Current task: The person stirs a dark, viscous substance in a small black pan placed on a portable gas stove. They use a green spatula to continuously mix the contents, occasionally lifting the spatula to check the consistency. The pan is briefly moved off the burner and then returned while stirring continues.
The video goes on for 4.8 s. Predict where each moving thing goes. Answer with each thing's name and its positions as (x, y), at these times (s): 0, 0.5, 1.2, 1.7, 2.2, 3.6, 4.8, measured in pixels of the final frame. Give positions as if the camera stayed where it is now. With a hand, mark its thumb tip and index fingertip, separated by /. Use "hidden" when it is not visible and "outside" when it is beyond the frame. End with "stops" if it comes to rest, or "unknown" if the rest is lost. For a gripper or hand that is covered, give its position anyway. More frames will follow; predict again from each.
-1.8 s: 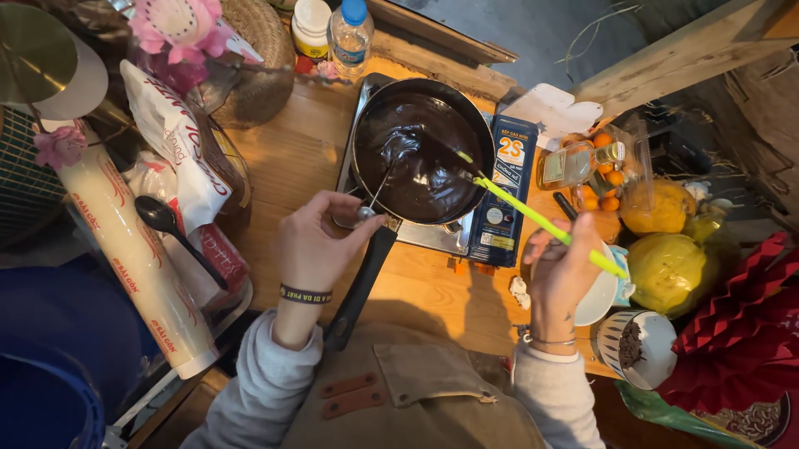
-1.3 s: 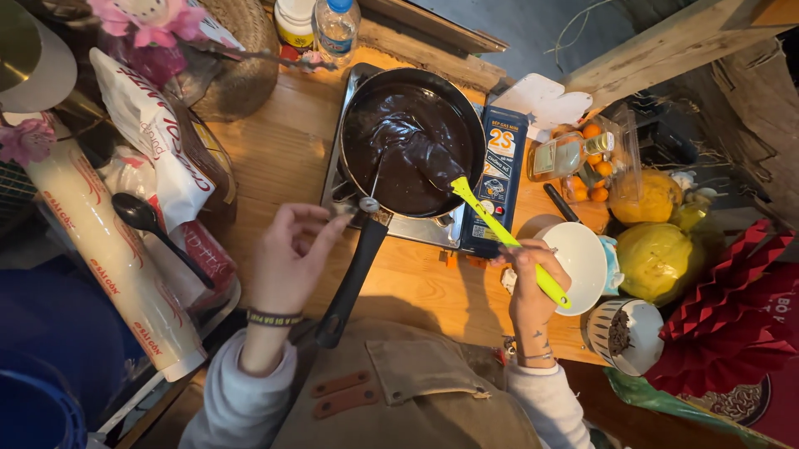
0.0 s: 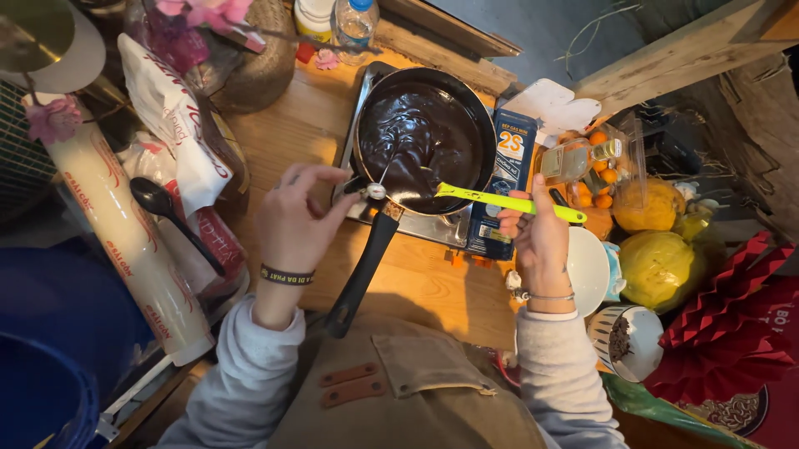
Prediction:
green spatula: (484, 198) (514, 185) (547, 156) (553, 147) (546, 154) (529, 167) (539, 158)
left hand: (354, 197)/(342, 179) (300, 242)/(287, 230) (299, 261)/(294, 258) (291, 261)/(285, 262) (356, 193)/(364, 186) (336, 232)/(326, 216) (335, 211)/(332, 198)
right hand: (542, 177)/(510, 195) (574, 193)/(550, 201) (592, 194)/(585, 195) (595, 190)/(587, 187) (591, 195)/(581, 193) (587, 199)/(569, 197) (595, 189)/(575, 189)

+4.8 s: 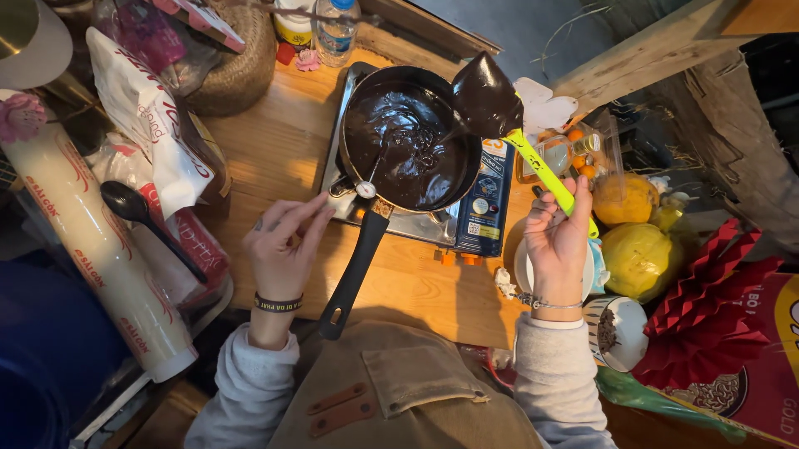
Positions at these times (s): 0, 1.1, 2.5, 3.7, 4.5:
green spatula: (527, 151) (533, 143) (546, 135) (527, 139) (529, 137)
right hand: (582, 180)/(563, 180) (588, 174)/(571, 176) (609, 170)/(589, 173) (588, 168)/(571, 175) (590, 168)/(575, 177)

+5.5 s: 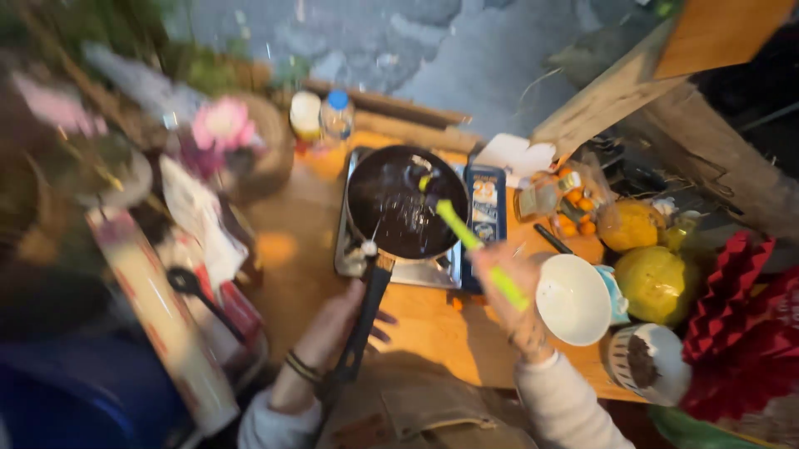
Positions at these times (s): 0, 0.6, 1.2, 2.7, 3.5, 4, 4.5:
small black frying pan: (407, 203) (408, 258) (377, 315) (421, 337) stops
green spatula: (462, 232) (438, 328) (419, 385) (484, 368) (438, 400) (433, 398) (428, 376)
dial probe thermometer: (370, 247) (354, 304) (329, 381) (382, 394) stops
portable gas stove: (424, 224) (424, 224) (430, 208) (402, 291) stops
left hand: (356, 282)/(388, 302) (360, 398)/(333, 392) outside (395, 432)/outside (394, 403)/(377, 397) (391, 404)/(381, 400) (389, 404)/(384, 394)
right hand: (476, 260)/(475, 258) (498, 356)/(495, 345) (490, 280)/(500, 257) (523, 390)/(511, 380) (474, 438)/(457, 421) (464, 445)/(451, 423) (460, 413)/(445, 397)

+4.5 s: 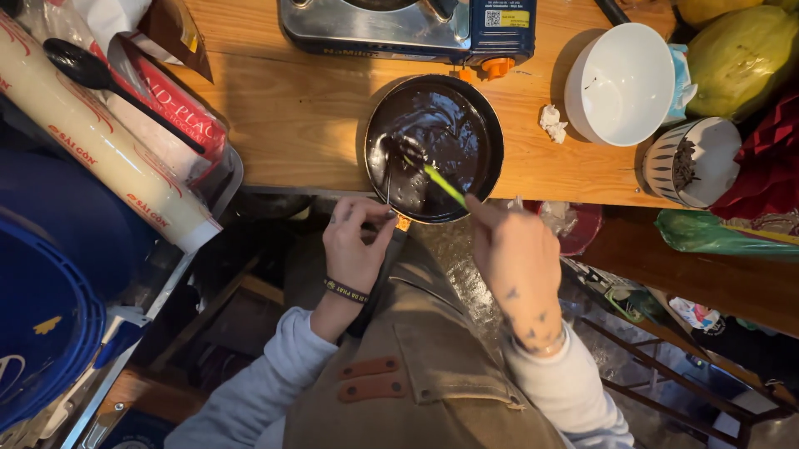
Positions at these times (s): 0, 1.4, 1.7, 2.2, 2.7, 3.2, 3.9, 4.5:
green spatula: (443, 183) (442, 181) (437, 199) (458, 204) (461, 205) (463, 226) (474, 230) (500, 201)
dial probe thermometer: (388, 210) (378, 202) (380, 194) (402, 217) (402, 217) (395, 205) (388, 206) (412, 186)
left hand: (395, 220)/(388, 209) (387, 211)/(376, 203) (376, 206)/(383, 200) outside outside (412, 205)/(383, 230) (400, 217)/(372, 225) (411, 200)/(403, 200)
right hand: (483, 222)/(464, 207) (481, 217)/(460, 200) (474, 246)/(463, 227) (472, 243)/(472, 214) (469, 246)/(472, 222) (498, 268)/(484, 240) (501, 268)/(487, 246) (523, 253)/(515, 223)

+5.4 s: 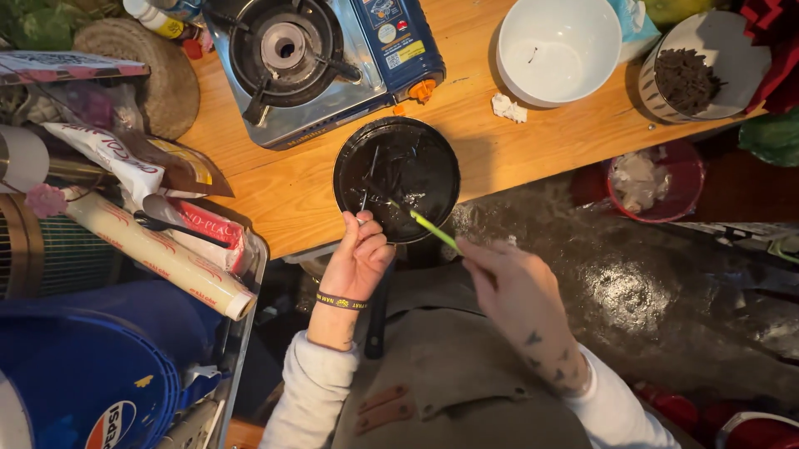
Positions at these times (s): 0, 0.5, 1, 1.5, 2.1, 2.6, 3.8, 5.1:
small black frying pan: (396, 181) (396, 181) (396, 181) (396, 181) (396, 181) (396, 181) (268, 19) (278, 23)
green spatula: (432, 228) (432, 229) (441, 219) (445, 214) (461, 214) (463, 210) outside outside
dial probe thermometer: (362, 215) (358, 213) (373, 215) (378, 221) (514, 72) (502, 57) stops
left hand: (348, 213)/(363, 215) (340, 212)/(352, 213) (369, 214)/(384, 220) (387, 222)/(385, 223) (507, 82)/(502, 70) (383, 260)/(351, 260) (270, 144)/(262, 170) (247, 136)/(267, 153)
right hand: (470, 264)/(456, 245) (473, 261)/(455, 246) (485, 257)/(463, 238) (482, 251)/(461, 229) (490, 241)/(469, 222) (497, 235)/(483, 217) outside outside

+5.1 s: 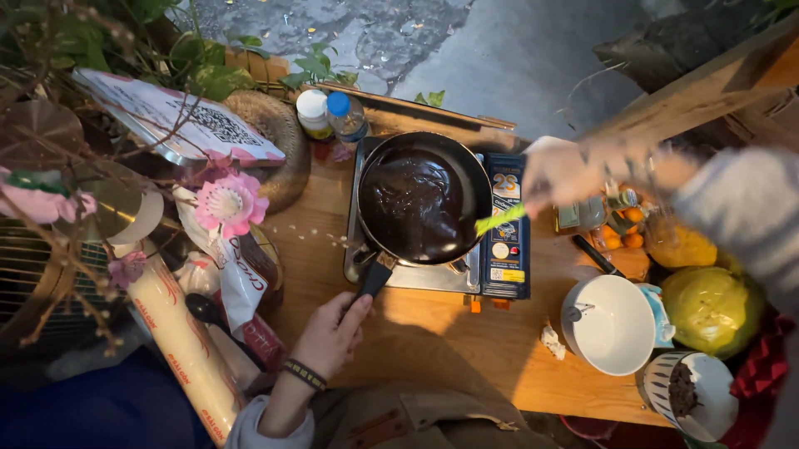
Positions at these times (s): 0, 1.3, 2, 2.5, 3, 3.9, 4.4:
green spatula: (499, 220) (467, 208) (469, 202) (435, 216) (462, 181) (510, 224) (466, 193)
right hand: (529, 209)/(534, 221) (502, 251)/(488, 213) (520, 244)/(486, 207) (477, 241)/(452, 222) (531, 184)/(488, 177) (540, 219)/(520, 230) (508, 209)/(477, 198)

